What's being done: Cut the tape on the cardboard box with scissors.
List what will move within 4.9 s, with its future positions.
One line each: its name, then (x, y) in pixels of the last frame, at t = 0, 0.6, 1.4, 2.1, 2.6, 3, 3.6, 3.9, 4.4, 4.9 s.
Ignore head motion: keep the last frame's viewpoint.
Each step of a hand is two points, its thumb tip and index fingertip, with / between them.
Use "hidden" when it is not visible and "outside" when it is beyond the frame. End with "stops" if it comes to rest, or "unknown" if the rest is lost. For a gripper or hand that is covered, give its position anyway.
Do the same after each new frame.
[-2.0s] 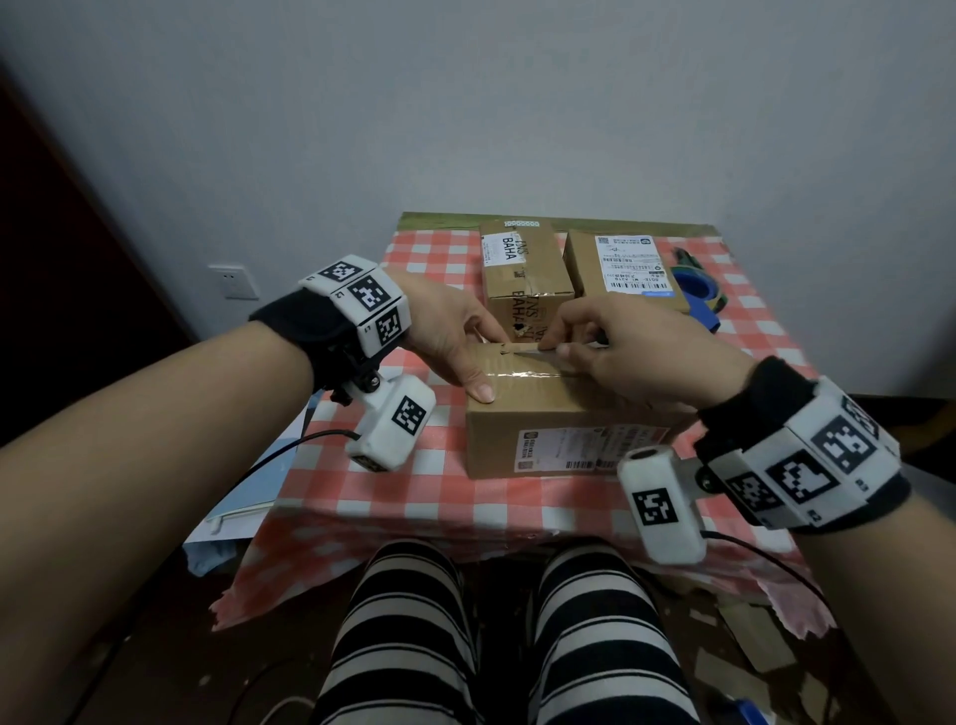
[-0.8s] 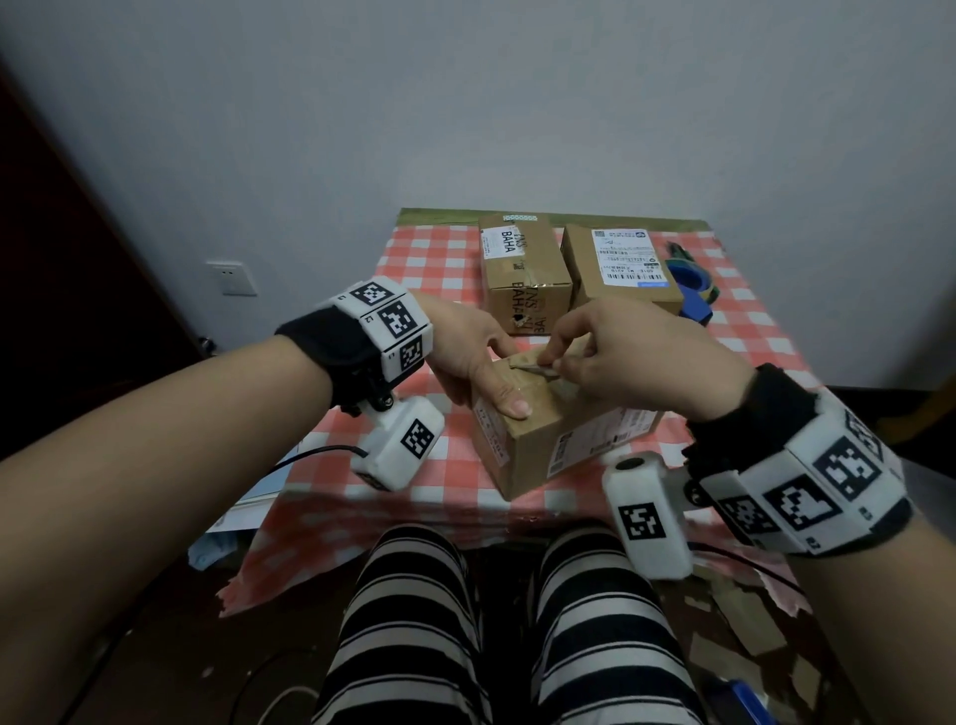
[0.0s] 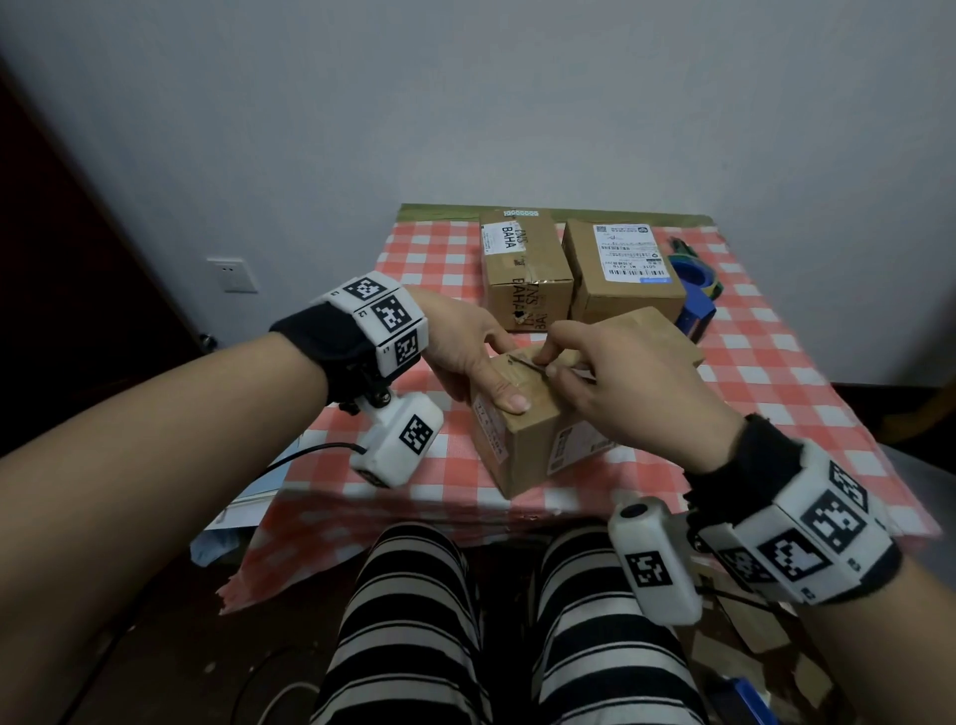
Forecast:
long taped cardboard box: (565, 410) (565, 397) (558, 398) (557, 388) (528, 359) stops
black-handled scissors: (541, 369) (573, 330) (616, 335) (615, 333) (655, 312) (631, 345) (621, 355) (595, 360) (588, 355) (603, 347)
left hand: (525, 407)/(532, 392) (524, 369)/(526, 373) (516, 376)/(505, 381) (490, 405)/(586, 300) (507, 379)/(539, 290) (500, 396)/(520, 300) (530, 384)/(516, 307) (532, 381)/(518, 303) stops
right hand: (548, 361)/(539, 364) (582, 329)/(569, 329) (599, 322)/(611, 334) (595, 298)/(598, 306) (626, 297)/(620, 281) (617, 342)/(595, 338) (632, 338)/(590, 344) (629, 339)/(601, 362) (627, 329)/(601, 358) (607, 336)/(565, 342)

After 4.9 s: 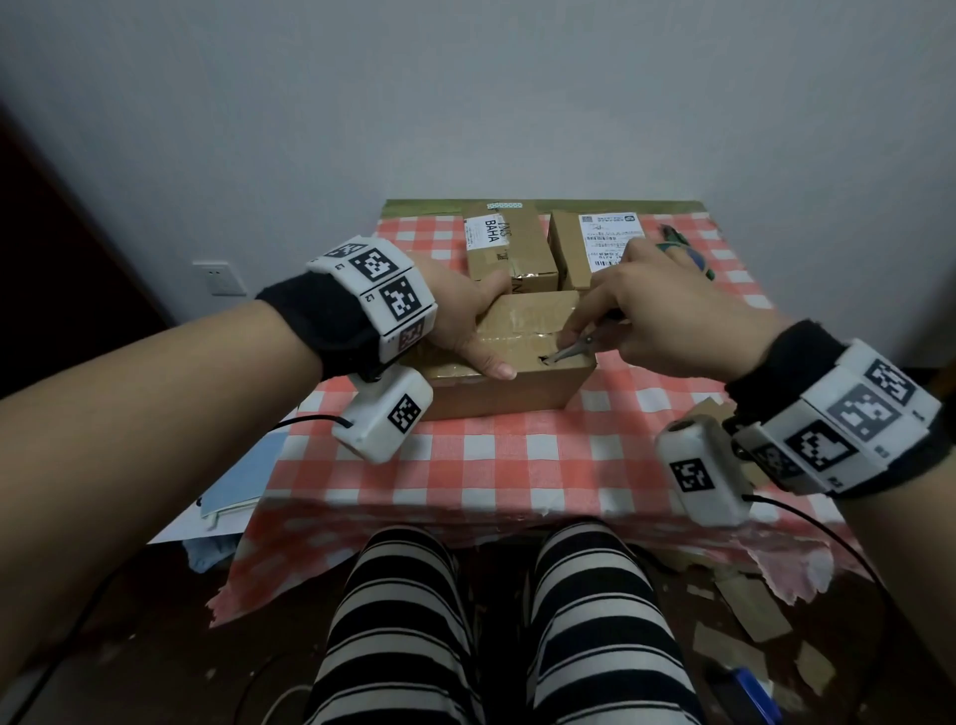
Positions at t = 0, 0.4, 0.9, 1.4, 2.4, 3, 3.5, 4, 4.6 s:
right hand: (591, 330)/(546, 338) (587, 344)/(559, 339) (583, 345)/(563, 336) (584, 346)/(563, 332) (589, 339)/(566, 327) (604, 335)/(568, 343) (592, 348)/(573, 340) (592, 343)/(579, 337) (617, 333)/(591, 334)

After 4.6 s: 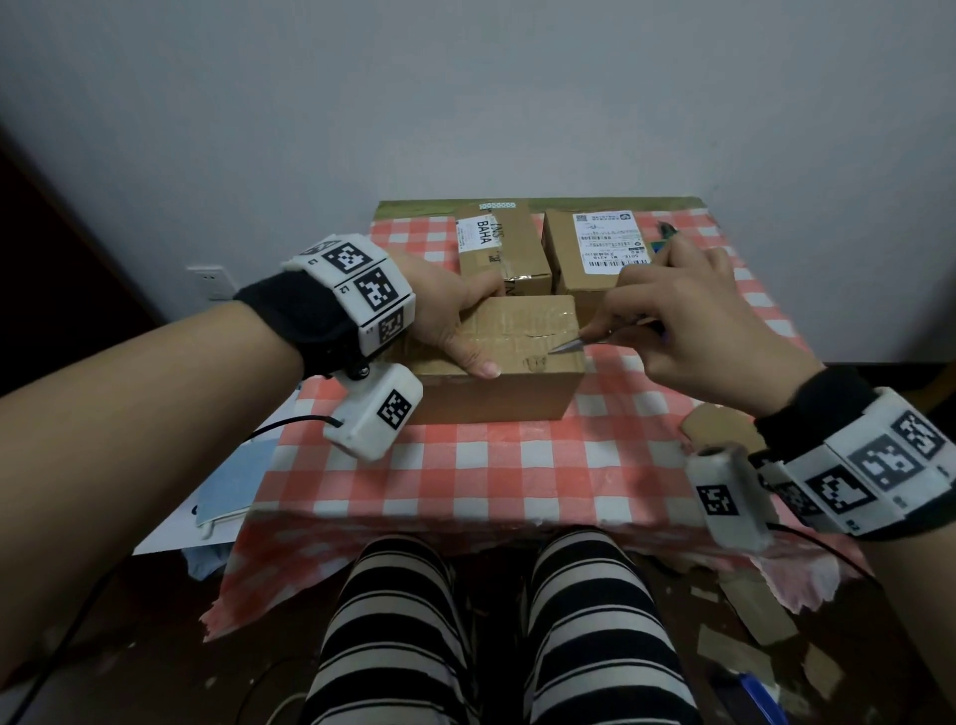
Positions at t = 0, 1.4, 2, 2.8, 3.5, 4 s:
black-handled scissors: (589, 341) (593, 351) (642, 368) (630, 397) stops
left hand: (496, 376)/(494, 312) (498, 378)/(497, 314) (503, 369)/(523, 294) (522, 373)/(522, 301) stops
right hand: (611, 337)/(584, 340) (590, 356)/(578, 350) (615, 353)/(620, 337) (536, 351)/(540, 343) (530, 353)/(542, 352) (529, 360)/(533, 350)

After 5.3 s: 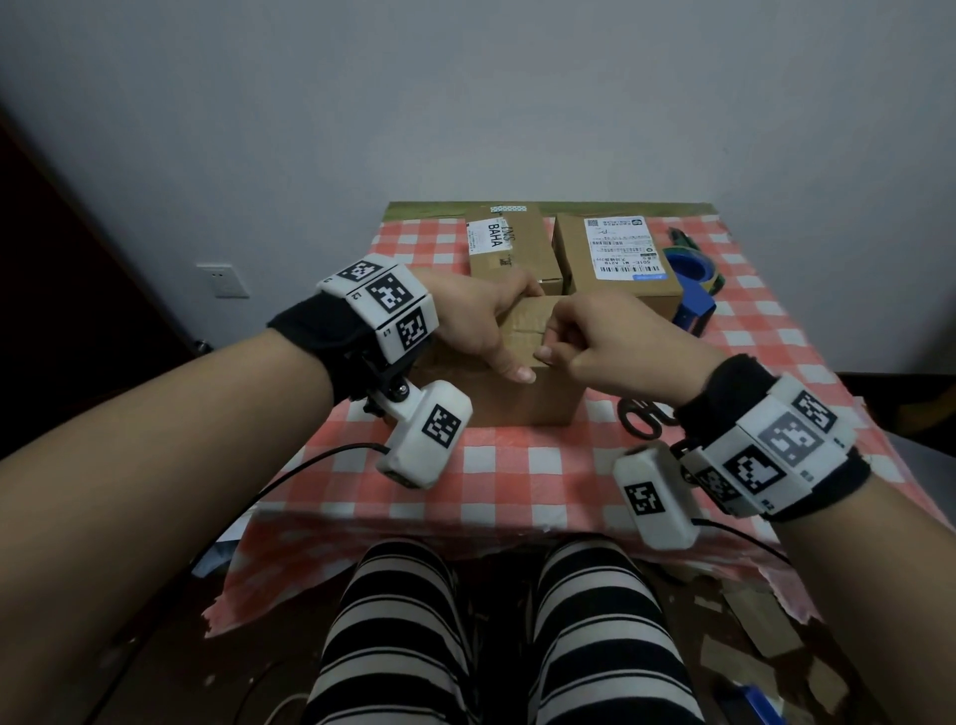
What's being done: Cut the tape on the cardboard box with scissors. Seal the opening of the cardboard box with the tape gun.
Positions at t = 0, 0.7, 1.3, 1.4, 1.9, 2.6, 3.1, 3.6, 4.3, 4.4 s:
long taped cardboard box: (499, 377) (503, 370) (500, 353) stops
blue tape gun: (692, 284) (692, 284) (692, 284) (692, 284) (692, 284) (700, 278) (704, 287) (721, 288) (741, 278) (745, 277)
left hand: (532, 382)/(535, 305) (539, 378)/(534, 306) (567, 293)/(536, 274) (562, 275)/(543, 256) (654, 228)/(633, 216) (647, 223)/(627, 217) (632, 218)/(610, 208) (631, 234)/(607, 219) (619, 264)/(581, 232) (591, 294)/(561, 227)
right hand: (541, 348)/(555, 354) (584, 324)/(587, 321) (714, 280)/(718, 275) (733, 286)/(738, 284) (732, 304)/(723, 290) (691, 265)/(688, 277) (704, 268)/(701, 271) (732, 295)/(749, 274) (740, 270)/(789, 218) (742, 268)/(791, 211)

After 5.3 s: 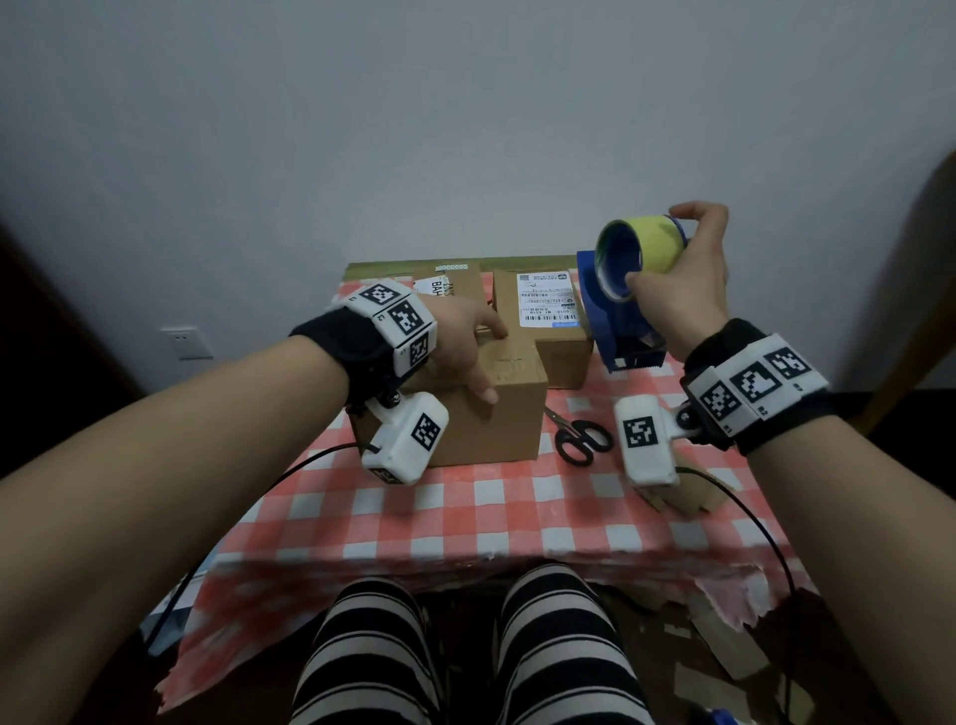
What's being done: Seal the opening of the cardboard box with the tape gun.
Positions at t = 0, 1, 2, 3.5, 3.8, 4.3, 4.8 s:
blue tape gun: (626, 292) (526, 299) (504, 265) (562, 231) (561, 246) (551, 262) (547, 271)
left hand: (499, 401)/(503, 334) (489, 301)/(497, 254) (449, 265)/(452, 277) (553, 185)/(531, 209) (534, 229)/(532, 224) (517, 280)/(533, 231) (515, 268)/(511, 257)
right hand: (644, 283)/(673, 214) (569, 300)/(543, 215) (530, 328)/(546, 240) (551, 275)/(579, 179) (554, 292)/(569, 196) (544, 305)/(553, 216) (540, 306)/(550, 223)

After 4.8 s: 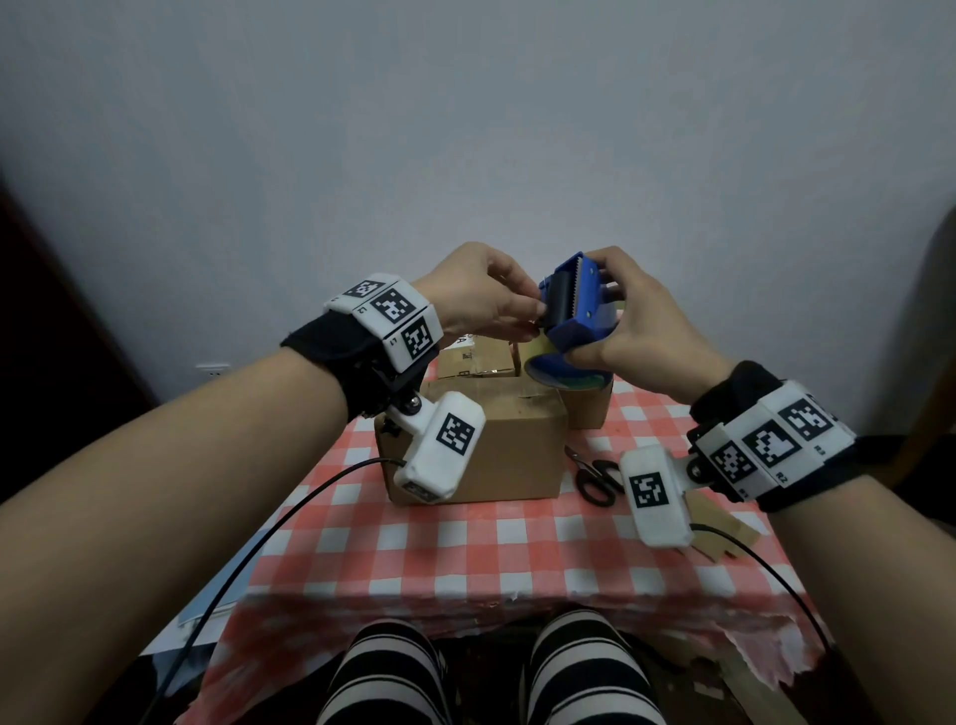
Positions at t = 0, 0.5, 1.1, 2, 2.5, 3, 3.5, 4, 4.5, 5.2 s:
blue tape gun: (571, 320) (568, 325) (584, 337) (607, 365) (611, 368) (613, 394) (601, 387) (607, 389) (613, 393) (611, 413)
left hand: (539, 314)/(535, 305) (520, 317)/(530, 316) (540, 297)/(538, 309) (550, 328)/(549, 340) (541, 340)/(547, 347) (532, 355)/(530, 357) (533, 358)/(537, 342) (538, 361)/(542, 345) (539, 369)/(546, 353) (513, 385)/(532, 377)
right hand: (562, 350)/(571, 274) (561, 355)/(561, 277) (584, 358)/(579, 283) (597, 379)/(572, 309) (595, 388)/(570, 315) (605, 403)/(561, 339) (592, 394)/(558, 329) (596, 394)/(565, 326) (605, 397)/(572, 334) (608, 415)/(571, 356)

